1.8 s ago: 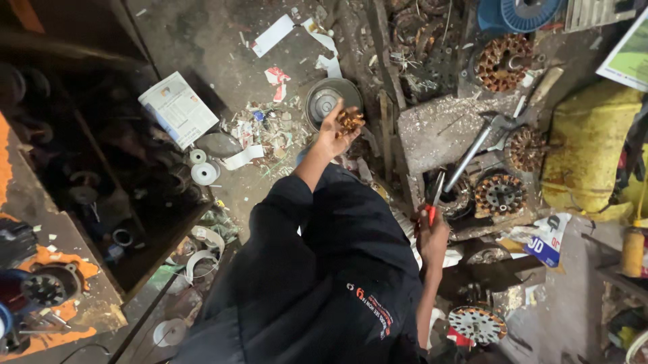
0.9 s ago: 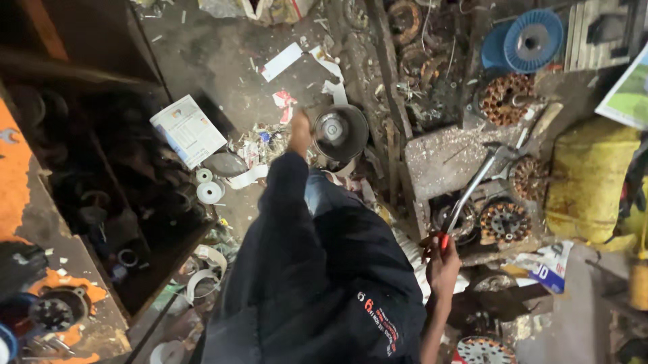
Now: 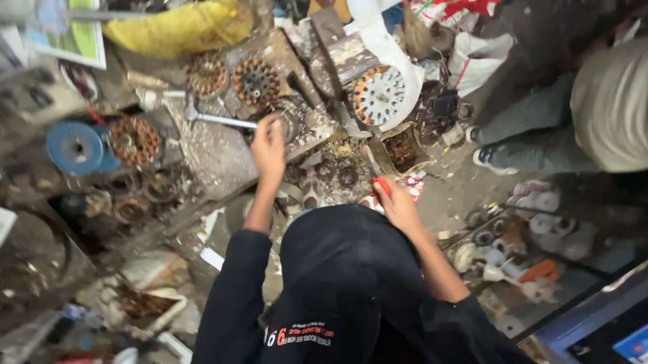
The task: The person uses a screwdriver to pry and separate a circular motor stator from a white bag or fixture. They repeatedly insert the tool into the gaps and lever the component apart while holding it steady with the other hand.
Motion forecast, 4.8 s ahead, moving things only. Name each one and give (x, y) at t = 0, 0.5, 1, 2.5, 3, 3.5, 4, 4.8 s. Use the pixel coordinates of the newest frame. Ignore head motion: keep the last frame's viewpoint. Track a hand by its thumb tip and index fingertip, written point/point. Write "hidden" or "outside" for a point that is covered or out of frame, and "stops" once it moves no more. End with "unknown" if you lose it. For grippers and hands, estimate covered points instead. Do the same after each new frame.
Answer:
red-handled pliers: (377, 177) (368, 160) (361, 162) (377, 154) (379, 149) (382, 145) (378, 145) (385, 135)
left hand: (277, 123)/(277, 116) (409, 68)/(401, 59) (403, 77)/(393, 75) (396, 68)/(384, 71) (397, 65)/(381, 71) (393, 63)/(378, 67) (390, 60)/(375, 65) (391, 53)/(377, 58)
right hand: (376, 184)/(375, 186) (368, 168)/(364, 169) (363, 170)/(360, 170) (373, 152)/(380, 153) (375, 154)/(378, 146) (381, 150)/(382, 140) (380, 150)/(381, 145) (386, 139)/(384, 134)

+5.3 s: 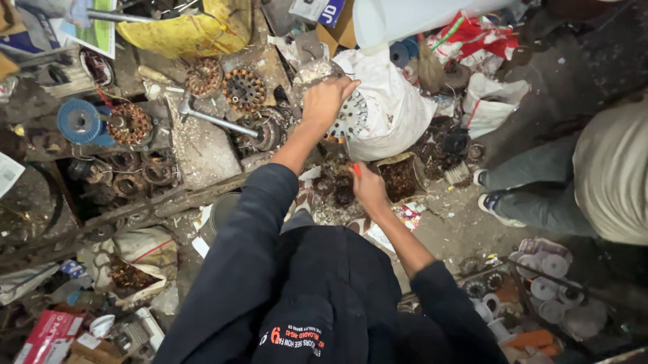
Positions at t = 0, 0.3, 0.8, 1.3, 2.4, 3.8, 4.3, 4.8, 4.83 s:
red-handled pliers: (353, 166) (353, 170) (352, 162) (352, 170) (377, 153) (378, 202) (350, 183) (342, 170) (340, 174)
silver motor stator with copper coils: (343, 115) (344, 115) (345, 116) (349, 114) (343, 107) (334, 118) (331, 122) stops
left hand: (358, 85)/(346, 90) (360, 83)/(348, 86) (359, 86)/(346, 89) (364, 83)/(353, 85) (342, 83)/(341, 73) (319, 107)/(309, 103) (333, 97)/(319, 77) (352, 101)/(344, 99) (351, 100)/(343, 98)
right hand: (352, 166)/(353, 163) (350, 166)/(347, 171) (358, 170)/(358, 164) (345, 168)/(345, 174) (374, 160)/(378, 158) (373, 200)/(372, 200) (348, 191)/(353, 177) (340, 177)/(341, 179) (337, 177)/(337, 181)

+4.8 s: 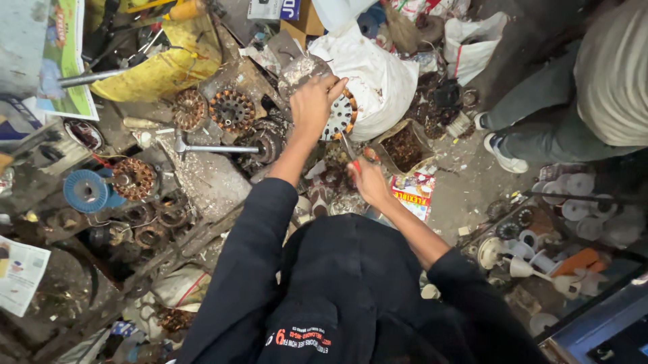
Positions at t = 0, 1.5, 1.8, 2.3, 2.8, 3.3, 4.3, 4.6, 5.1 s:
red-handled pliers: (352, 159) (341, 150) (347, 164) (348, 149) (352, 146) (356, 143) (360, 150) (357, 150) (326, 154)
left hand: (344, 82)/(335, 83) (337, 81)/(324, 82) (338, 81)/(327, 79) (341, 79)/(328, 80) (339, 79)/(328, 81) (344, 76)/(330, 78) (350, 71)/(339, 66) (346, 75)/(333, 59) (314, 106)/(318, 105)
right hand: (350, 163)/(351, 166) (337, 152)/(341, 147) (339, 158)/(336, 163) (346, 150)/(349, 143) (357, 146)/(357, 138) (354, 145)/(356, 140) (348, 145)/(351, 151) (349, 146)/(353, 149) (322, 168)/(322, 167)

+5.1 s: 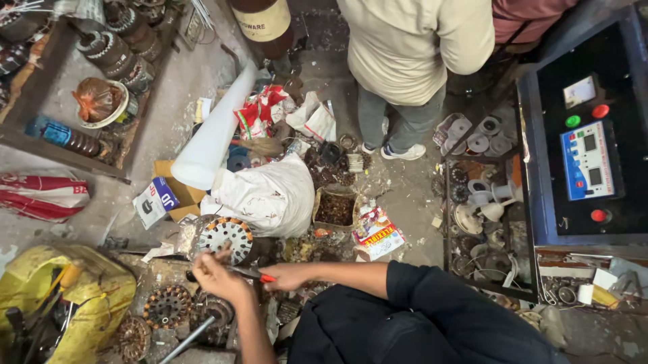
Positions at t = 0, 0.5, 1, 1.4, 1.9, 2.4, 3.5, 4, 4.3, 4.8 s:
red-handled pliers: (256, 275) (352, 240) (331, 233) (291, 244) (275, 243) (273, 248) (271, 248) (265, 244) (270, 242) (278, 245)
left hand: (206, 255)/(210, 252) (199, 221)/(178, 235) (218, 202)/(210, 217) (216, 202)/(209, 215) (216, 213)/(206, 224) (219, 214)/(208, 227) (216, 216)/(206, 231) (216, 213)/(204, 228) (213, 214)/(202, 228) (211, 217)/(200, 231)
right hand: (261, 289)/(262, 287) (344, 243)/(337, 240) (328, 236)/(331, 235) (292, 246)/(295, 242) (287, 245)/(280, 247) (281, 255)/(285, 255) (269, 261)/(275, 259) (273, 248)/(272, 242) (275, 250)/(271, 241) (269, 255)/(282, 259)

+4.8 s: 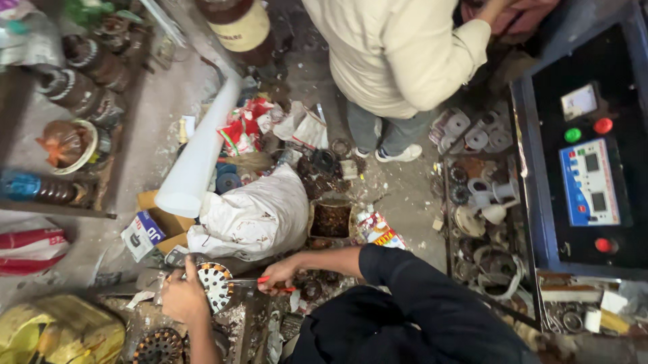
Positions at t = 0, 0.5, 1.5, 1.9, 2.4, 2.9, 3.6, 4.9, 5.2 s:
red-handled pliers: (261, 282) (252, 291) (262, 274) (263, 278) (266, 275) (253, 287) (255, 283) (263, 274) (247, 283)
silver motor stator with copper coils: (209, 288) (208, 296) (200, 293) (192, 291) (203, 287) (201, 298) (202, 291) (198, 284) (204, 281)
left hand: (190, 258)/(182, 272) (184, 266)/(176, 283) (187, 253)/(180, 268) (185, 255)/(180, 270) (193, 262)/(190, 267) (173, 278)/(167, 290) (175, 267)/(167, 283) (188, 250)/(181, 265) (192, 253)/(171, 266)
right hand: (252, 294)/(266, 296) (246, 295)/(248, 286) (262, 280)/(265, 275) (260, 285)/(271, 287) (260, 282)/(261, 274) (246, 293)/(251, 286) (244, 299)/(257, 301) (262, 280)/(267, 277) (255, 287)/(254, 283)

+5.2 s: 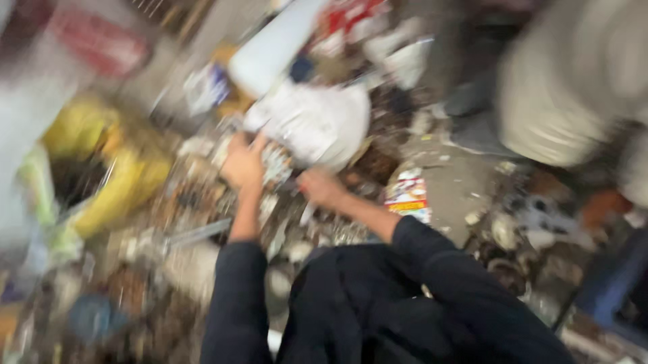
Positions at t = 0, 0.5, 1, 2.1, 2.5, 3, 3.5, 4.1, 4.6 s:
red-handled pliers: (299, 185) (317, 191) (275, 214) (286, 193) (344, 204) (393, 208) (352, 189) (348, 190) (331, 187)
left hand: (264, 132)/(239, 134) (222, 123)/(215, 131) (197, 224)/(210, 209) (230, 346)/(236, 337) (220, 254)/(222, 247) (257, 133)/(248, 129) (275, 123)/(270, 122) (266, 131)/(264, 129) (274, 133)/(271, 132)
right hand: (304, 192)/(304, 188) (314, 199)/(320, 197) (282, 220)/(276, 210) (289, 201)/(291, 195) (345, 210)/(348, 202) (387, 207)/(386, 202) (352, 193)/(354, 191) (347, 193)/(348, 191) (332, 191)/(334, 185)

